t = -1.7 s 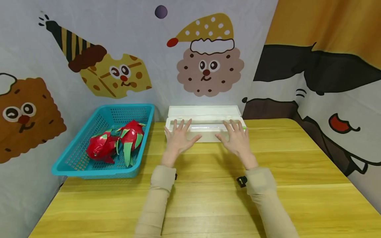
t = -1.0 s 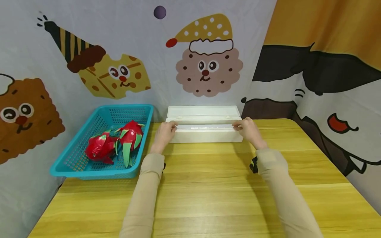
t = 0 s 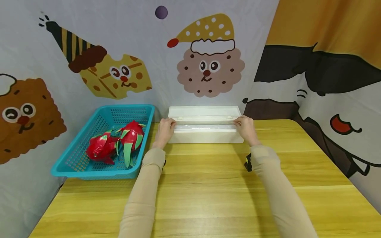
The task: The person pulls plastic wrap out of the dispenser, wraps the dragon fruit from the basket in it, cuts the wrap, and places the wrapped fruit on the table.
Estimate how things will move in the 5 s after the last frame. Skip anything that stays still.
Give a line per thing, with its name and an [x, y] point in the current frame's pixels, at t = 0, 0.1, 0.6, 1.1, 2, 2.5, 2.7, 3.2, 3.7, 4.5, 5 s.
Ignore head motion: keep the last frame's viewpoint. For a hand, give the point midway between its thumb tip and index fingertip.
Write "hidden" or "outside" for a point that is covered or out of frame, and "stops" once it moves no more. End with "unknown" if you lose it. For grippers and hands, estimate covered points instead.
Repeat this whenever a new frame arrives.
clear plastic wrap sheet: [206, 125] [206, 124] [206, 123] [206, 121] [207, 118] [207, 116] [207, 115] [207, 113] [207, 111] [207, 109] [208, 107]
left hand: [177, 123] [177, 122] [177, 119] [176, 116] [175, 109] [175, 106] [174, 104] [173, 100] [172, 96] [171, 89] [170, 86]
right hand: [235, 122] [235, 121] [236, 118] [238, 114] [241, 108] [244, 105] [244, 103] [246, 99] [248, 95] [250, 89] [251, 87]

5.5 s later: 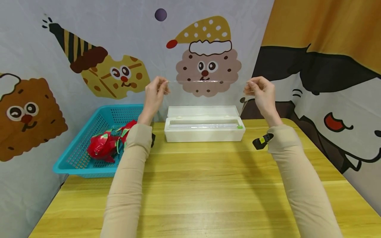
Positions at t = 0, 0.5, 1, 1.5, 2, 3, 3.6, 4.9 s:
clear plastic wrap sheet: [206, 104] [206, 102] [206, 100] [206, 97] [206, 95] [207, 91] [208, 89] [210, 160]
left hand: [168, 81] [167, 78] [166, 74] [165, 70] [164, 65] [159, 56] [158, 51] [156, 192]
right hand: [250, 81] [251, 78] [252, 74] [254, 69] [257, 64] [263, 52] [269, 46] [278, 185]

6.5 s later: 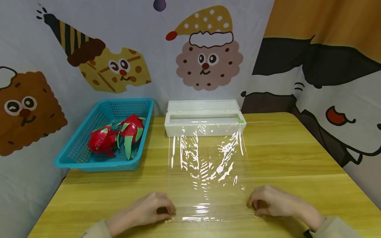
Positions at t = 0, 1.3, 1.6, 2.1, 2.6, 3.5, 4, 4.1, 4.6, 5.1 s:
red dragon fruit with green leaves: [104, 140] [104, 140] [104, 140] [104, 140] [105, 140] [98, 126] [117, 108] [124, 109] [165, 120] [195, 140]
left hand: [174, 217] [173, 203] [168, 194] [119, 119] [115, 132] [107, 118] [122, 106] [129, 107] [170, 123] [198, 146]
right hand: [253, 213] [250, 200] stops

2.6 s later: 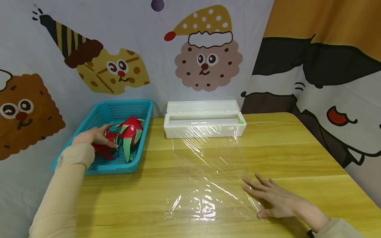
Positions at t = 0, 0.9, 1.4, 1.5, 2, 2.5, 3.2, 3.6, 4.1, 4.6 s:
red dragon fruit with green leaves: [103, 142] [96, 128] [115, 110] [122, 111] [164, 122] [195, 142] [215, 167] [215, 173] stops
left hand: [113, 134] [105, 119] [120, 108] [127, 109] [169, 125] [198, 148] [217, 173] [217, 177] [217, 179] [194, 194]

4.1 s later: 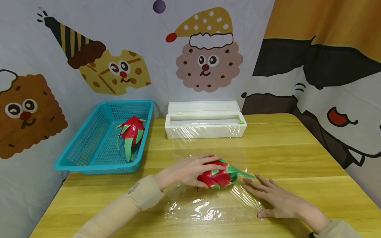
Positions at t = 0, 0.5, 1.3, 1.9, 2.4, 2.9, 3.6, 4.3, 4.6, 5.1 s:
clear plastic wrap sheet: [210, 173] [210, 173] [210, 172] [211, 164] [211, 161] [211, 160] [208, 154] [209, 151] [209, 150] [210, 147]
red dragon fruit with green leaves: [215, 174] [214, 173] [213, 173] [213, 173] [214, 173] [213, 170] [210, 160] [210, 155] [211, 156] [212, 151]
left hand: [217, 179] [195, 193] [179, 218] [183, 192] [194, 179] [201, 170] [195, 155] [199, 155] [205, 160] [207, 154]
right hand: [251, 202] [253, 207] [255, 208] [252, 183] [242, 167] [235, 170] [224, 164] [222, 157] [221, 159] [222, 151]

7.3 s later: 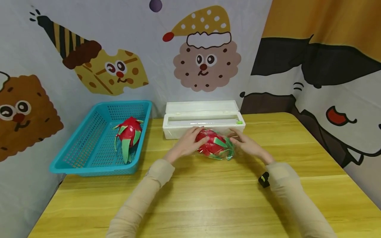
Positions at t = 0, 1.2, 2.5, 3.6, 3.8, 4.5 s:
small green slide cutter: [239, 122] [239, 122] [239, 121] hidden hidden [184, 124]
left hand: [207, 133] [236, 122] [242, 127] [230, 126] [228, 125] [188, 128]
right hand: [230, 133] [238, 123] stops

